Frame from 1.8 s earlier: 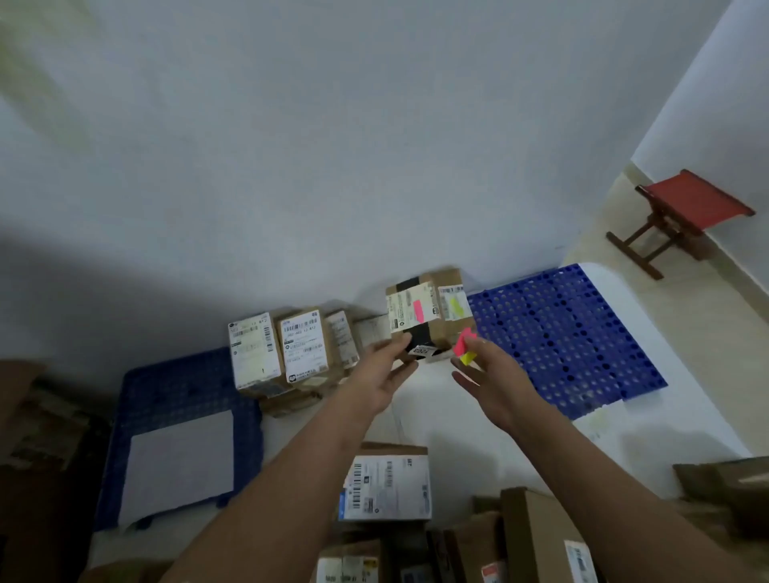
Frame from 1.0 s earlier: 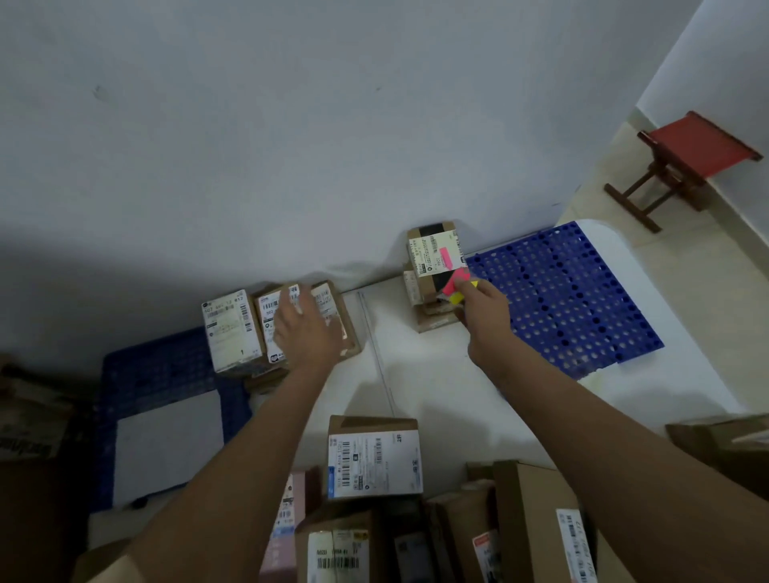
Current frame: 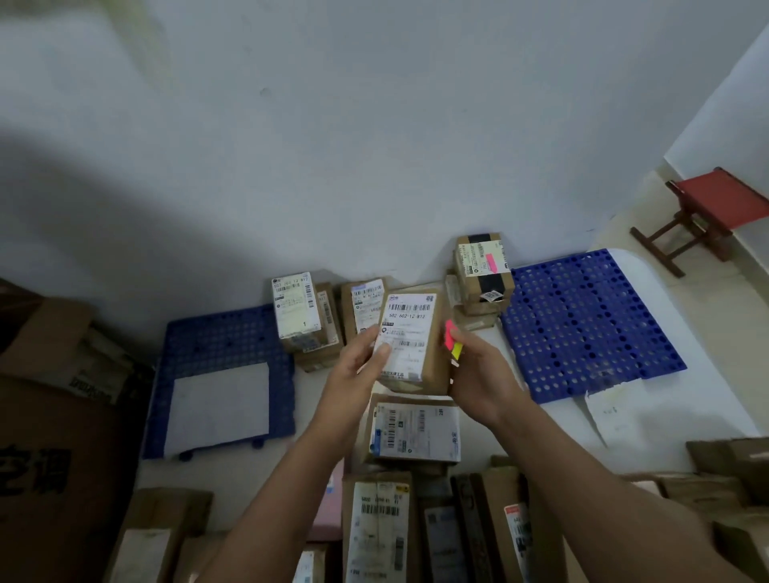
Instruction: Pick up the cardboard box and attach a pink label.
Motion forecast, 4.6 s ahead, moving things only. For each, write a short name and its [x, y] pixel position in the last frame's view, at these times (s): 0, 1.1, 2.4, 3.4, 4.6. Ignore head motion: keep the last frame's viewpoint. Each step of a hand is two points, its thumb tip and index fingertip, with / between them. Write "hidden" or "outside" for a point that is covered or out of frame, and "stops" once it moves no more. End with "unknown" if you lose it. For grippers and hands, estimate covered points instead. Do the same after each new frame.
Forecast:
small cardboard box with white label: [412, 339] [405, 402] [399, 430] stops
pad of pink and yellow sticky labels: [453, 343] [456, 390] [413, 403] [417, 396] [450, 382]
left hand: [392, 351]/[387, 322] [382, 454]/[369, 396] [403, 384]/[400, 393] [402, 386]/[405, 367] [372, 412]/[375, 404]
right hand: [445, 328]/[426, 333] [438, 371]/[412, 364] [403, 396]/[396, 394] [408, 383]/[400, 386] [444, 364]/[437, 389]

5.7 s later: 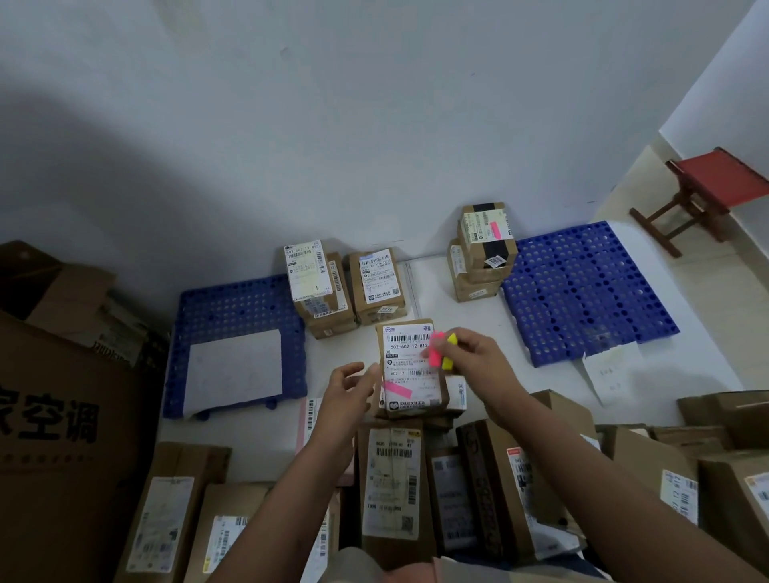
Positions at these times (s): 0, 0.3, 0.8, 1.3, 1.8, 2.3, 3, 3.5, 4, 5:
small cardboard box with white label: [411, 367] [410, 352] [420, 277] [433, 273] stops
wide cardboard box with blue-marked label: [377, 282] [377, 282] [377, 282] [377, 282] [377, 278] [387, 287] [390, 276] [390, 270] [384, 288] [414, 353]
pad of pink and yellow sticky labels: [442, 350] [443, 341] [488, 295] [477, 296] [424, 294] [412, 297] [418, 292] [452, 303] [451, 308] [456, 342]
pink sticky label: [398, 389] [407, 375] [410, 279] [426, 286] stops
left hand: [378, 363]/[367, 360] [405, 361]/[388, 333] [423, 281]/[406, 283] [435, 294]/[427, 288] [380, 298]/[358, 278] [371, 298]/[366, 299] [380, 296]/[358, 277] [377, 307]/[350, 282] [372, 341]/[345, 301] [402, 385]/[371, 351]
right hand: [432, 340]/[429, 359] [435, 330]/[429, 342] [487, 282]/[482, 287] [476, 287]/[473, 292] [420, 287]/[418, 295] [408, 292]/[405, 300] [412, 290]/[406, 296] [452, 290]/[441, 292] [452, 296]/[442, 295] [452, 327]/[445, 351]

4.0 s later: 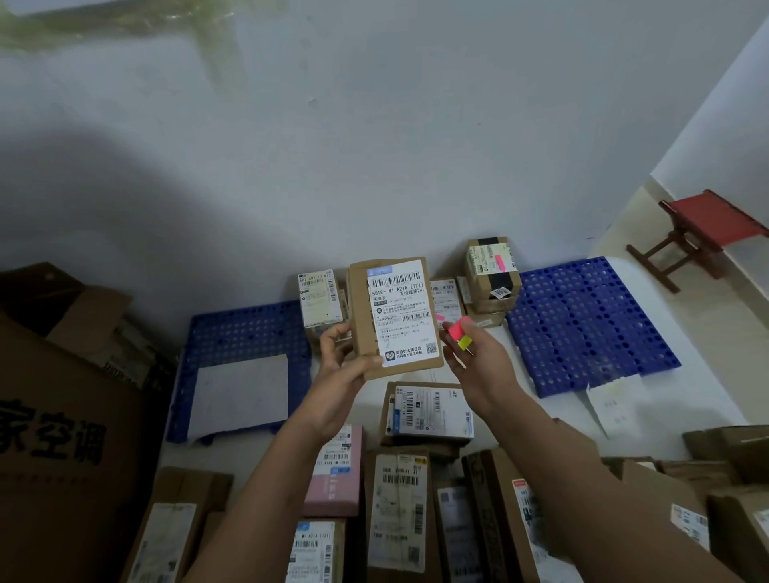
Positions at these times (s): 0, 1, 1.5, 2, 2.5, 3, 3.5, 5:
wide cardboard box with blue-marked label: [395, 315] [422, 379] stops
pad of pink and yellow sticky labels: [459, 335] [464, 368] [446, 378] [442, 378] [450, 369] stops
left hand: [383, 365]/[358, 326] [411, 410]/[380, 376] [411, 362]/[413, 354] [425, 364]/[430, 368] [400, 361]/[405, 359] [408, 379]/[409, 375] [410, 369]/[411, 373] [403, 369]/[402, 373]
right hand: [460, 323]/[450, 323] [460, 353]/[454, 377] [441, 366]/[437, 375] [436, 368]/[431, 371] [445, 359]/[437, 361] [445, 359]/[438, 360] [440, 362]/[434, 363] [442, 355]/[432, 363]

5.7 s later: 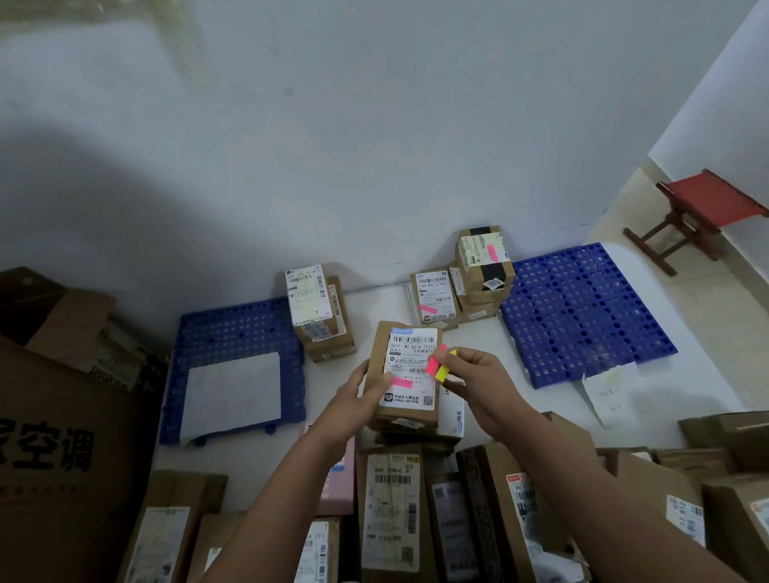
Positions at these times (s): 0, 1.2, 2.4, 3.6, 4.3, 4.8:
wide cardboard box with blue-marked label: [405, 373] [387, 299] [376, 282] stops
cardboard box with pale yellow label: [309, 298] [309, 298] [311, 289] [342, 295] [370, 288] [383, 317]
pad of pink and yellow sticky labels: [440, 364] [457, 324] [426, 344] [382, 286] [419, 291] [408, 312]
pink sticky label: [402, 382] [383, 311] stops
left hand: [392, 373]/[374, 354] [385, 319]/[373, 317] [315, 316]/[311, 322] [349, 317]/[318, 284] [380, 311]/[345, 277] [393, 343]/[353, 302]
right hand: [437, 352]/[427, 363] [459, 315]/[453, 319] [426, 333]/[422, 337] [379, 278]/[376, 280] [420, 280]/[412, 280] [405, 305]/[398, 316]

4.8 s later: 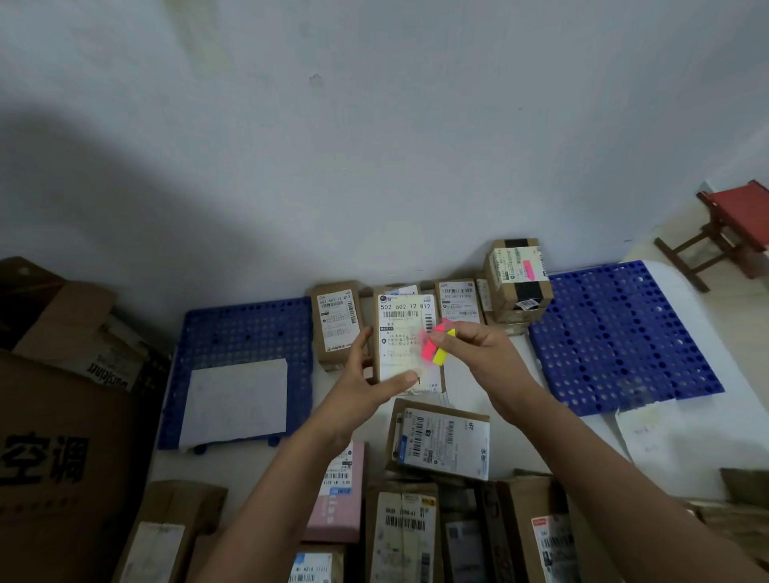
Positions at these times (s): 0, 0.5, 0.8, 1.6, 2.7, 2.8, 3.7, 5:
cardboard box with pale yellow label: [407, 343] [403, 352] [404, 361] [408, 361] [408, 357] [405, 355] [464, 305] [461, 284]
pad of pink and yellow sticky labels: [437, 343] [413, 368] [405, 373] [413, 375] [443, 357] [444, 358] [549, 352] [435, 358]
pink sticky label: hidden hidden hidden [394, 361] [402, 359] [398, 357] [461, 298] [458, 281]
left hand: [419, 377]/[373, 322] [413, 387]/[369, 325] [414, 399]/[374, 331] [415, 397]/[377, 336] [412, 357]/[374, 336] [416, 358]/[373, 333] [464, 316]/[442, 315] [371, 344]/[333, 311]
right hand: [435, 335]/[425, 346] [400, 360]/[401, 358] [391, 367]/[390, 365] [403, 365]/[393, 358] [445, 341]/[424, 331] [446, 340]/[426, 330] [550, 345]/[545, 350] [435, 353]/[425, 352]

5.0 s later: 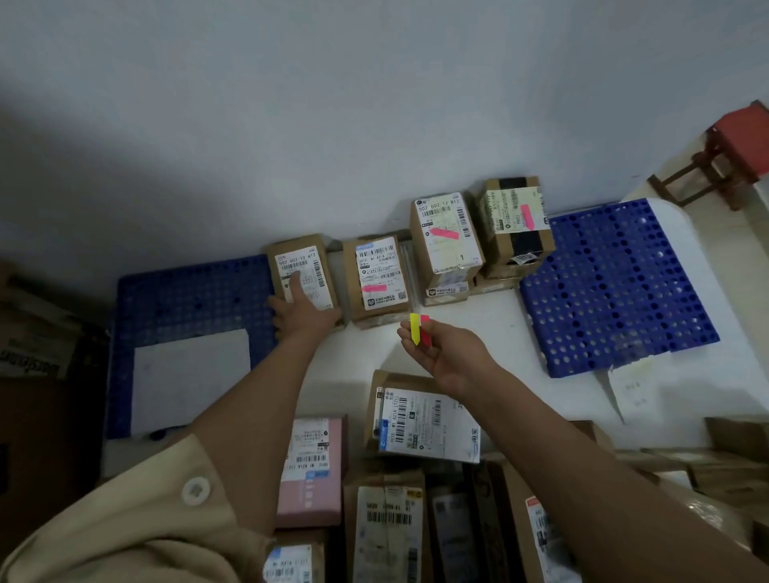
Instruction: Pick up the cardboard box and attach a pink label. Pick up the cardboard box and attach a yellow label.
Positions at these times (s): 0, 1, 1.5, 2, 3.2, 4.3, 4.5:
long cardboard box with white label: [303, 281] [307, 287] [316, 293] [401, 325] [446, 404] [450, 414] [450, 414]
pad of pink and yellow sticky labels: [419, 329] [420, 334] [404, 330] hidden hidden [466, 390] [466, 391]
left hand: [344, 309]/[297, 273] [351, 325]/[294, 284] [345, 345]/[290, 280] [390, 396]/[346, 313] [436, 463]/[394, 382] [458, 403]/[446, 401] [461, 401]/[448, 401]
right hand: [418, 323]/[407, 323] [420, 328]/[409, 328] [411, 325]/[403, 311] [431, 336]/[421, 318] [510, 361]/[487, 346] [468, 388]/[464, 380] [471, 386]/[463, 377]

